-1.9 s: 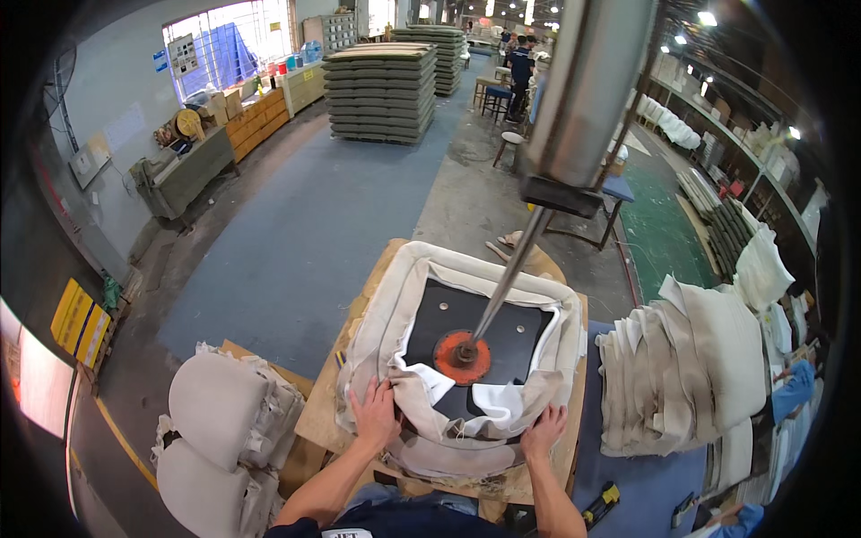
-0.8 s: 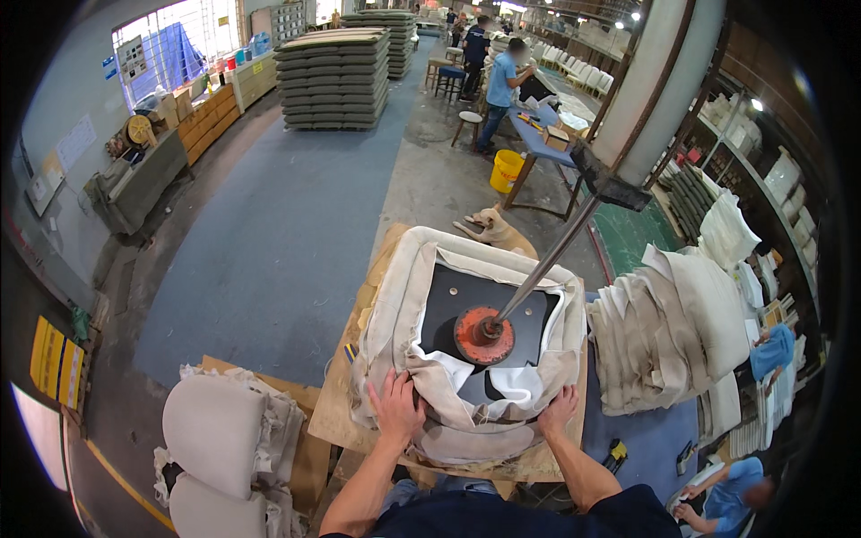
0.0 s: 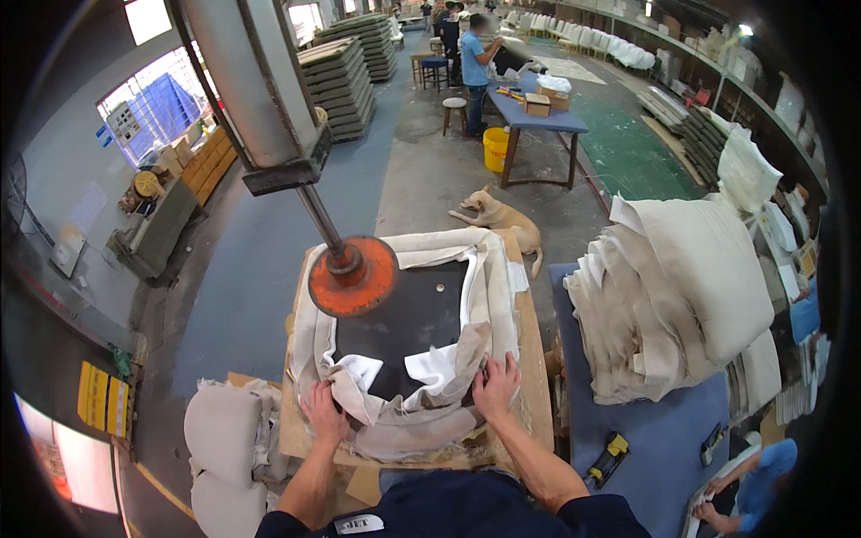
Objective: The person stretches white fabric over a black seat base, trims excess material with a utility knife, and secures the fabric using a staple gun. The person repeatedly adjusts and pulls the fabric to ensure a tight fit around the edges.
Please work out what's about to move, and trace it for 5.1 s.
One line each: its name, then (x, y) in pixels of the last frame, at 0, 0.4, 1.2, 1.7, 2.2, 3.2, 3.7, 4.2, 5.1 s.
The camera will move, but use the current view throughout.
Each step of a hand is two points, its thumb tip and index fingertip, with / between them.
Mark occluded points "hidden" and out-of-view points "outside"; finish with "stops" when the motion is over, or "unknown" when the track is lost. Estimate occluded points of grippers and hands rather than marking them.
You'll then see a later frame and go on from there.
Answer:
beige upholstered seat cushion with black base: (401, 334) (403, 334) (393, 363) (387, 349) (419, 409) (431, 425) (420, 416) (440, 411) (430, 413)
left hand: (343, 407)/(328, 384) (354, 402)/(341, 377) (235, 373)/(228, 349) (264, 374)/(260, 355) (267, 460)/(277, 441) (530, 359)/(533, 356) (308, 469)/(309, 463) (344, 432)/(344, 428) (326, 421)/(326, 415)
right hand: (477, 373)/(487, 355) (471, 387)/(488, 355) (535, 324)/(524, 318) (546, 311)/(507, 296) (602, 373)/(567, 370) (500, 380)/(516, 361) (493, 367)/(502, 335) (338, 391)/(329, 368) (538, 421)/(523, 426)

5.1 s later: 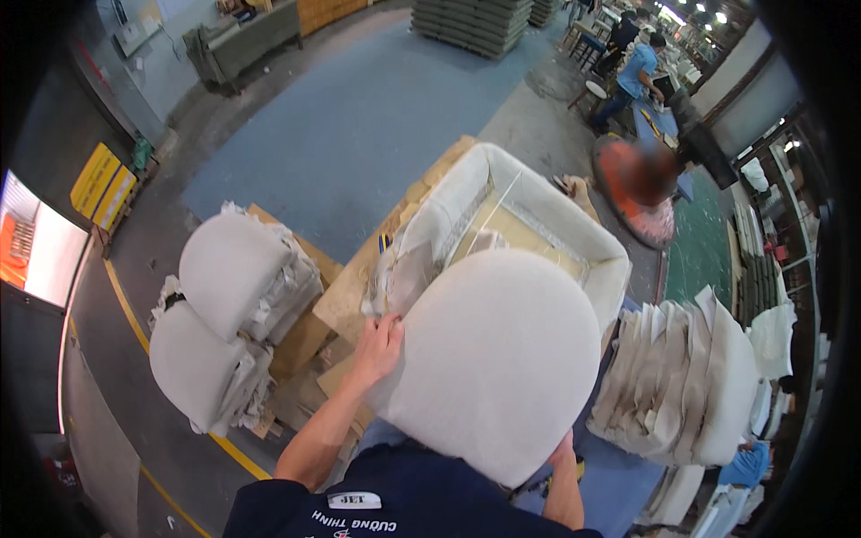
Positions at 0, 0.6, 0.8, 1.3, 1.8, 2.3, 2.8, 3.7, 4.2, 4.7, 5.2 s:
beige upholstered seat cushion with black base: (487, 360) (469, 359) (406, 335) (232, 292) (176, 179) (225, 262) stops
beige upholstered seat cushion with black base: (727, 383) (727, 383) (727, 383) (727, 383) (727, 383) (727, 383) (727, 383) (727, 383) (727, 383) (729, 381) (712, 404)
left hand: (399, 326)/(392, 316) (377, 305)/(377, 306) (282, 311)/(297, 309) (188, 299)/(212, 280) (131, 208)/(144, 193) (263, 443)/(268, 443) (243, 460)/(250, 460) (409, 368)/(419, 367) (511, 396)/(541, 375) (525, 390)/(549, 358) (593, 373)/(598, 349)
right hand: (564, 415)/(547, 412) (575, 374)/(573, 366) (531, 350)/(535, 334) (164, 352)/(166, 312) (86, 272)/(87, 216) (222, 310)/(221, 291) (228, 323)/(231, 305) (444, 369)/(451, 359) (579, 476)/(575, 466) (711, 456)/(703, 462) (699, 446)/(696, 460)

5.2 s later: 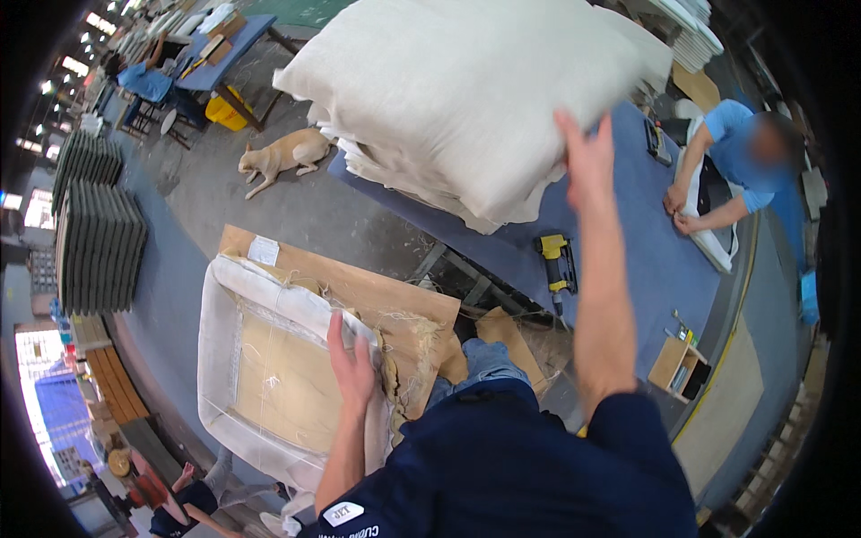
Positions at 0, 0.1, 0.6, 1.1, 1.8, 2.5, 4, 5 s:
beige upholstered seat cushion with black base: (464, 87) (468, 119) (410, 163) (415, 181) (301, 393) (280, 391) (290, 390) (257, 448)
left hand: (362, 336)/(338, 313) (347, 279)/(348, 263) (338, 251)/(359, 243) (272, 307)/(277, 273) (226, 438)/(229, 423) (234, 439)/(232, 432) (228, 419)/(227, 422) (286, 502)/(276, 494)
right hand: (557, 111)/(590, 100) (524, 199)/(568, 171) (640, 163)/(626, 171) (576, 216)/(549, 204) (282, 275)/(288, 268) (283, 274)/(292, 260) (275, 270)/(279, 243) (411, 324)/(403, 304)

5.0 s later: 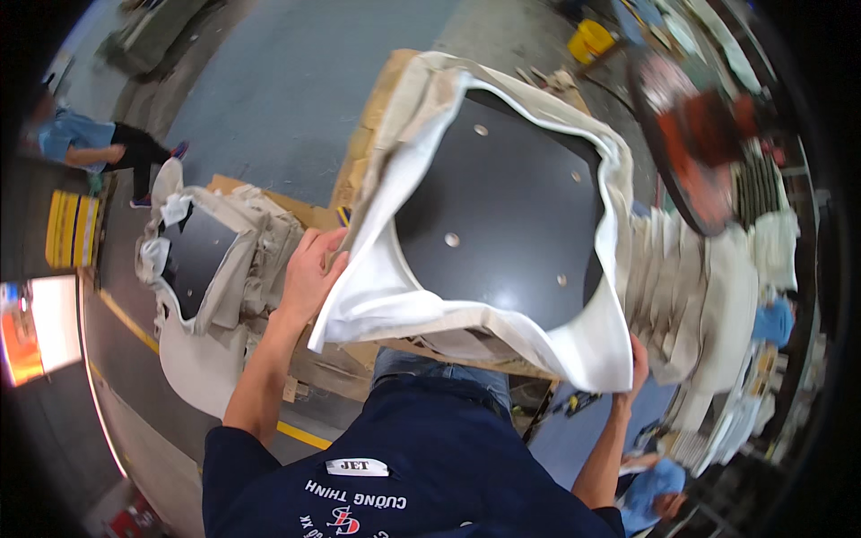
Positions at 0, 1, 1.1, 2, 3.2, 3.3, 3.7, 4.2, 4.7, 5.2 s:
beige upholstered seat cushion with black base: (495, 222) (498, 213) (495, 212) (506, 205) (497, 213) (497, 207) (497, 210) (491, 226) (488, 199) (479, 203)
small white paper slip: hidden hidden hidden hidden (170, 230) (204, 199) (292, 185) hidden hidden hidden
left hand: (344, 256)/(343, 233) (319, 249)/(316, 254) (315, 244)/(310, 245) (308, 271)/(316, 248) (161, 246)/(159, 227) (215, 250)/(202, 232) (309, 282)/(329, 273) (304, 241)/(324, 229) (340, 179)/(364, 176) (342, 195)/(351, 189)
right hand: (624, 344)/(628, 332) (591, 372)/(586, 360) (602, 366)/(596, 355) (613, 376)/(606, 376) (618, 374)/(610, 372) (617, 370)/(612, 367) (559, 392)/(545, 384) (587, 364)/(586, 348) (569, 300)/(568, 292) (570, 302)/(569, 287)

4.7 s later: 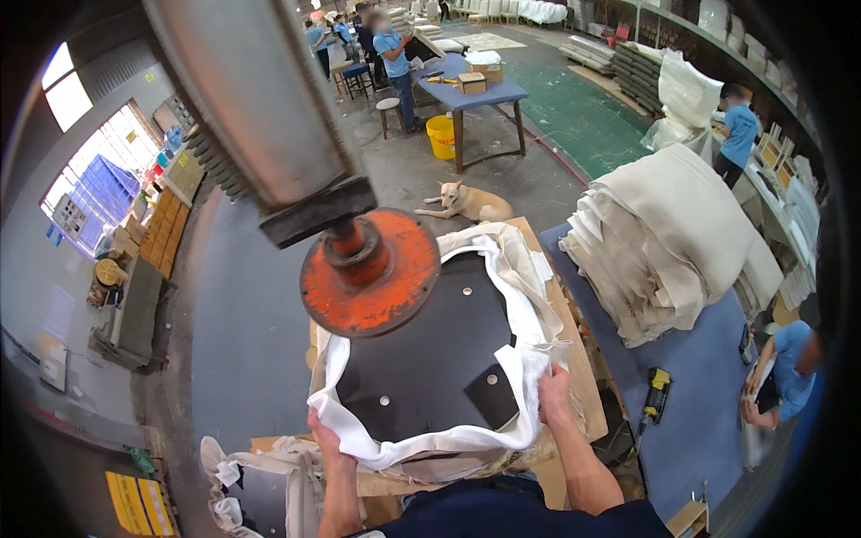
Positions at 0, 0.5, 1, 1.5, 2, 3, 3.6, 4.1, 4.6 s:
long yellow-handled screwdriver: hidden hidden hidden (332, 413) (332, 413) (332, 413) (332, 413) (313, 406) (250, 436)
left hand: (309, 410)/(326, 399) (323, 418)/(328, 411) (335, 414)/(335, 404) (351, 409)/(353, 402) (352, 409)/(355, 404) (353, 421)/(345, 429) (320, 413)/(312, 412) (290, 395)/(288, 395) (205, 408)/(212, 403)
right hand: (536, 368)/(533, 361) (539, 368)/(529, 359) (546, 359)/(528, 353) (552, 357)/(543, 351) (558, 359)/(543, 358) (572, 362)/(561, 360) (501, 391)/(496, 390) (475, 432)/(478, 422) (469, 447)/(472, 427)

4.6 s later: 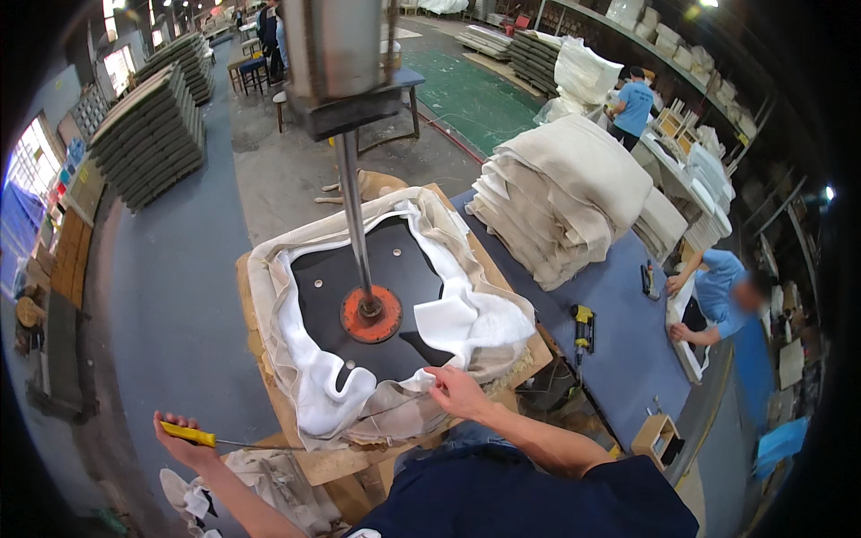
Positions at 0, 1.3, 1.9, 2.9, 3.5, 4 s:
long yellow-handled screwdriver: (213, 440) (505, 405) (487, 420) (487, 392) (484, 406) (476, 423)
left hand: (158, 421)/(163, 414) (387, 403)/(388, 383) (397, 401)/(392, 383) (401, 399)/(395, 385) (409, 404)/(406, 389) (402, 404)/(401, 387)
right hand: (429, 392)/(426, 373) (500, 416)/(492, 392) (504, 443)/(499, 420) (513, 399)/(497, 387) (512, 414)/(503, 399) (494, 435)/(487, 421)

